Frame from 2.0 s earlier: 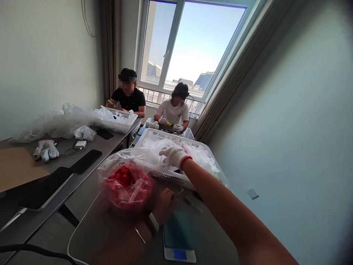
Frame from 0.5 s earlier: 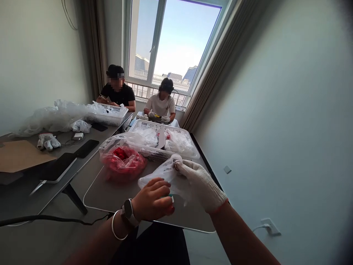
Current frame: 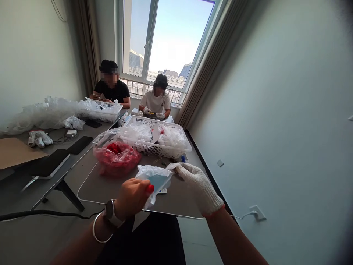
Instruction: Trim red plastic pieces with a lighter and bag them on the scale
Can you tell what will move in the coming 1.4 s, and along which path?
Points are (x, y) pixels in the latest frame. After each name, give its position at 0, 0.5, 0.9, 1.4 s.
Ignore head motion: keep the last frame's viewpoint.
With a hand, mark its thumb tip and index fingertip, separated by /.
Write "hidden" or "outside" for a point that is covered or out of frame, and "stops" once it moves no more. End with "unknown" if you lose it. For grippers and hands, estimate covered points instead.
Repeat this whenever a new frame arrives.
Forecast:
small white plastic bag: (154, 177) (150, 193) (151, 185) (153, 184)
left hand: (152, 188)/(151, 189) (148, 175)/(147, 178) (152, 170)/(153, 173) (159, 203)/(155, 178)
right hand: (175, 166)/(169, 169) (173, 181)/(169, 187) (158, 182)/(154, 183) (162, 170)/(157, 172)

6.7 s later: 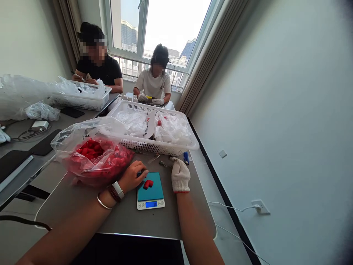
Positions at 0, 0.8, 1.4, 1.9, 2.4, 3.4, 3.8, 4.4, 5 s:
red plastic piece: (148, 184) (148, 184) (149, 182) (148, 176) (147, 173) (146, 172) (146, 173) (145, 171) (145, 170)
dark lighter: (173, 159) (173, 159) (164, 164) (164, 162) (163, 167) (162, 168) (161, 169) (164, 167) (166, 165)
left hand: (147, 170)/(146, 173) (149, 175)/(147, 177) (150, 185)/(150, 182) (149, 177)/(150, 176) (147, 174)/(149, 172) (145, 174)/(147, 171) (146, 174)/(146, 171) (145, 172)/(145, 171) (145, 170)/(145, 170)
right hand: (176, 161)/(171, 159) (161, 164)/(165, 160) (165, 166)/(166, 164) (169, 162)/(166, 158) (174, 158)/(163, 163) (174, 159)/(160, 161) (174, 159)/(163, 157) unknown

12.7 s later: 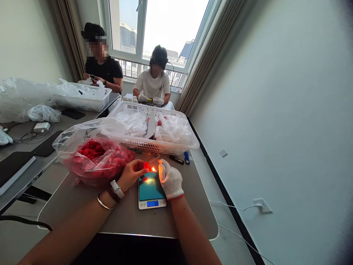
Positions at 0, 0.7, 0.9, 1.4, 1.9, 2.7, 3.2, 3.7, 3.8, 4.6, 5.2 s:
left hand: (149, 170)/(145, 165) (148, 169)/(145, 165) (149, 169)/(145, 165) (149, 169)/(146, 165) (147, 166)/(143, 164) (147, 164)/(147, 172) (148, 167)/(145, 177) (149, 169)/(148, 172) (148, 168)/(145, 175) (148, 169)/(147, 177) (147, 167)/(143, 177)
right hand: (161, 165)/(161, 161) (161, 165)/(160, 161) (161, 165)/(160, 161) (166, 163)/(166, 161) (162, 165)/(164, 159) (151, 174)/(148, 173) (150, 175)/(149, 173) (151, 173)/(149, 175) (150, 175)/(149, 174) stops

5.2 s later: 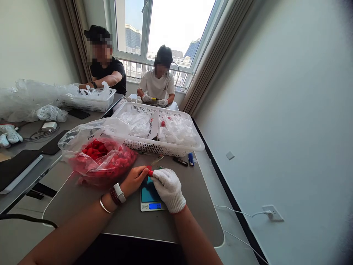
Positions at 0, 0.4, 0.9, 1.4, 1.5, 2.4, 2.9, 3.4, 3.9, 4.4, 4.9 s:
left hand: (150, 168)/(145, 178) (153, 173)/(153, 169) (152, 171)/(149, 169) (149, 168)/(151, 177) (151, 171)/(154, 169) (148, 166)/(144, 177) (151, 170)/(152, 171) (152, 170)/(153, 172) (153, 172)/(154, 171) (152, 171)/(148, 178) (151, 168)/(144, 180)
right hand: (153, 178)/(151, 175) (157, 173)/(152, 173) (157, 173)/(155, 174) (157, 174)/(155, 173) (158, 172)/(155, 173) (151, 178)/(150, 174) (153, 176)/(151, 174) (155, 174)/(151, 175) (155, 175)/(154, 174) (153, 177)/(153, 176) (152, 178)/(152, 177)

